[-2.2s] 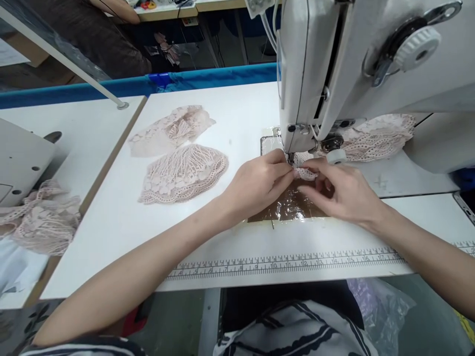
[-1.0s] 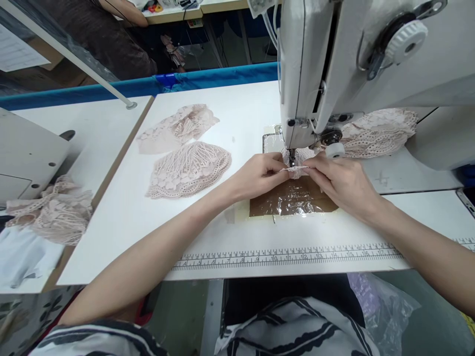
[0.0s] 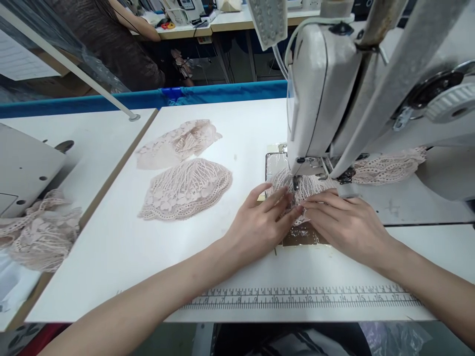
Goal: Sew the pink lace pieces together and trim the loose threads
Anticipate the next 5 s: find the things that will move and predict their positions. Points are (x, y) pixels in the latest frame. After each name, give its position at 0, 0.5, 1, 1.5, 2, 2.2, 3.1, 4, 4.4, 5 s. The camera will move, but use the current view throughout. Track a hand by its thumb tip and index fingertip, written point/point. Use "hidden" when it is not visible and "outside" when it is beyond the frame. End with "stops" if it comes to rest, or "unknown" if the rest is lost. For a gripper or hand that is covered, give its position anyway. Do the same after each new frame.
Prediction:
pink lace piece: (301, 190) (295, 181) (295, 182) (294, 182) (295, 182) (296, 181) (288, 173) (284, 165) (273, 177) (295, 223)
left hand: (289, 219)/(303, 207) (286, 209)/(302, 200) (287, 212)/(300, 205) (289, 203)/(296, 200) (290, 214)/(297, 205) (290, 213)/(296, 204) (293, 207)/(296, 194) (291, 202)/(295, 185) (286, 202)/(277, 203) (289, 203)/(298, 197)
right hand: (315, 212)/(308, 217) (318, 202)/(304, 203) (318, 202)/(304, 205) (308, 205)/(304, 197) (309, 210)/(302, 198) (309, 209)/(302, 198) (307, 204)/(302, 190) (306, 202)/(302, 187) (321, 201)/(303, 195) (316, 213)/(306, 211)

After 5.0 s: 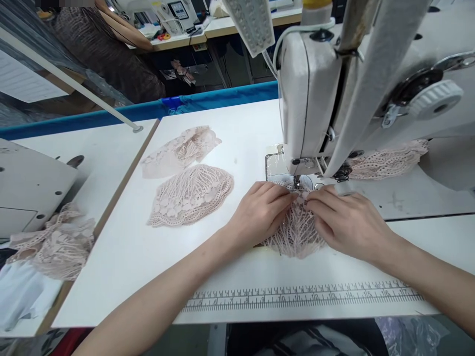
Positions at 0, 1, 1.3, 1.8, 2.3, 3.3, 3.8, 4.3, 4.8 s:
pink lace piece: (297, 222) (303, 224) (305, 220) (301, 207) (301, 209) (298, 203) (297, 198) (294, 191) (285, 179)
left hand: (290, 203)/(298, 196) (300, 215)/(303, 197) (300, 213)/(303, 194) (296, 229)/(296, 224) (298, 231)/(304, 211) (290, 218)/(299, 204) (297, 226)/(299, 208) (298, 224)/(297, 207) (297, 220)/(297, 200)
right hand: (317, 212)/(307, 210) (314, 202)/(311, 194) (315, 200)/(309, 183) (309, 237)/(306, 210) (324, 214)/(306, 218) (318, 208)/(303, 208) (314, 210)/(302, 209) (316, 207)/(304, 204) (317, 202)/(303, 197)

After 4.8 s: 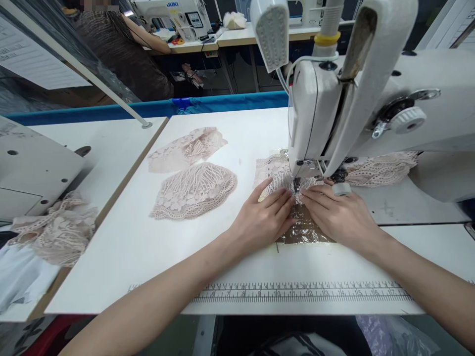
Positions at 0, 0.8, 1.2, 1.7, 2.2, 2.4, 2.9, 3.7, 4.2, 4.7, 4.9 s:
pink lace piece: (286, 181) (283, 172) (280, 169) (269, 198) (288, 256) (290, 259) (303, 266) stops
left hand: (296, 219)/(297, 201) (296, 215)/(294, 194) (295, 208)/(292, 186) (305, 244)/(301, 230) (279, 208)/(273, 211) (281, 210)/(278, 214) (307, 230)/(300, 218) (289, 218)/(289, 229) stops
right hand: (315, 204)/(303, 199) (316, 203)/(301, 195) (318, 201)/(305, 193) (316, 213)/(296, 204) (318, 229)/(307, 243) (318, 228)/(307, 236) (305, 221)/(300, 222) (312, 220)/(305, 214) (313, 222)/(310, 220) stops

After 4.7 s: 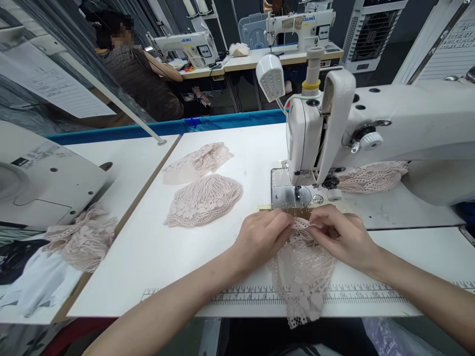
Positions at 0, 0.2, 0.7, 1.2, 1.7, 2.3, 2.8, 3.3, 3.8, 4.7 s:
pink lace piece: (303, 268) (303, 268) (302, 269) (302, 268) (303, 269) (303, 269) (303, 269) (303, 269) (305, 268) (318, 262)
left hand: (290, 221)/(290, 231) (290, 221)/(289, 231) (291, 222)/(289, 232) (290, 222)/(289, 232) (291, 222)/(289, 232) (290, 222)/(288, 232) (290, 222)/(289, 232) (293, 224)/(289, 231) (289, 226)/(303, 222) (299, 229)/(304, 222)
right hand: (311, 226)/(310, 223) (312, 226)/(309, 223) (311, 227)/(308, 220) (310, 229)/(306, 221) (310, 229)/(307, 223) (310, 229)/(308, 221) (310, 228)/(309, 223) (312, 227)/(304, 223) (317, 237)/(307, 241) (305, 210)/(301, 210)

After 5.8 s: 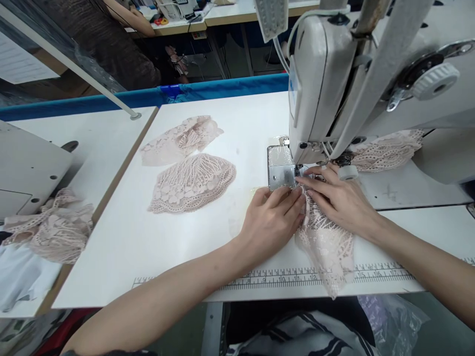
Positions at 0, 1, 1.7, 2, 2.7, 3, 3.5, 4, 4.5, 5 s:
pink lace piece: (324, 232) (325, 223) (326, 222) (326, 227) (322, 219) (321, 220) (323, 219) (322, 217) (322, 208) (318, 190)
left hand: (302, 212)/(309, 199) (303, 205)/(307, 190) (301, 205)/(305, 191) (300, 206)/(299, 196) (301, 205)/(303, 192) (300, 206)/(304, 192) (301, 206)/(305, 193) (301, 204)/(305, 189) (303, 204)/(305, 189) (296, 194)/(304, 191)
right hand: (315, 189)/(299, 178) (313, 189)/(306, 176) (315, 188)/(308, 176) (309, 194)/(298, 178) (318, 188)/(315, 173) (321, 192)/(310, 184) (325, 192)/(313, 188) (325, 191)/(313, 185) (312, 210)/(312, 194) (316, 200)/(313, 185)

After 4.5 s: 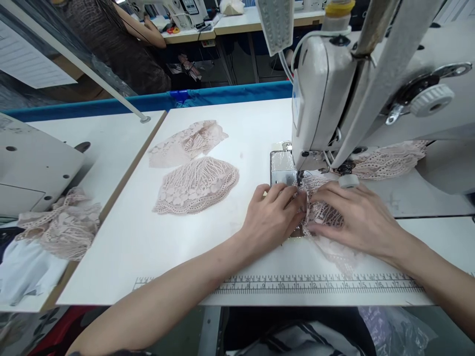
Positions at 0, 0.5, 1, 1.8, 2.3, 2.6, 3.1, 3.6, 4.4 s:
pink lace piece: (324, 215) (319, 196) (320, 189) (319, 192) (315, 195) (315, 194) (312, 189) stops
left hand: (304, 210)/(306, 195) (298, 200)/(305, 197) (307, 189)/(308, 203) (305, 197)/(304, 207) (295, 209)/(306, 201) (295, 208)/(306, 199) (295, 198)/(306, 189) (302, 218)/(308, 205) (303, 209)/(305, 196)
right hand: (313, 216)/(313, 200) (317, 206)/(315, 191) (325, 189)/(316, 192) (326, 195)/(314, 194) (323, 208)/(311, 207) (326, 207)/(311, 205) (323, 196)/(307, 190) (318, 207)/(304, 197) (312, 204)/(304, 189)

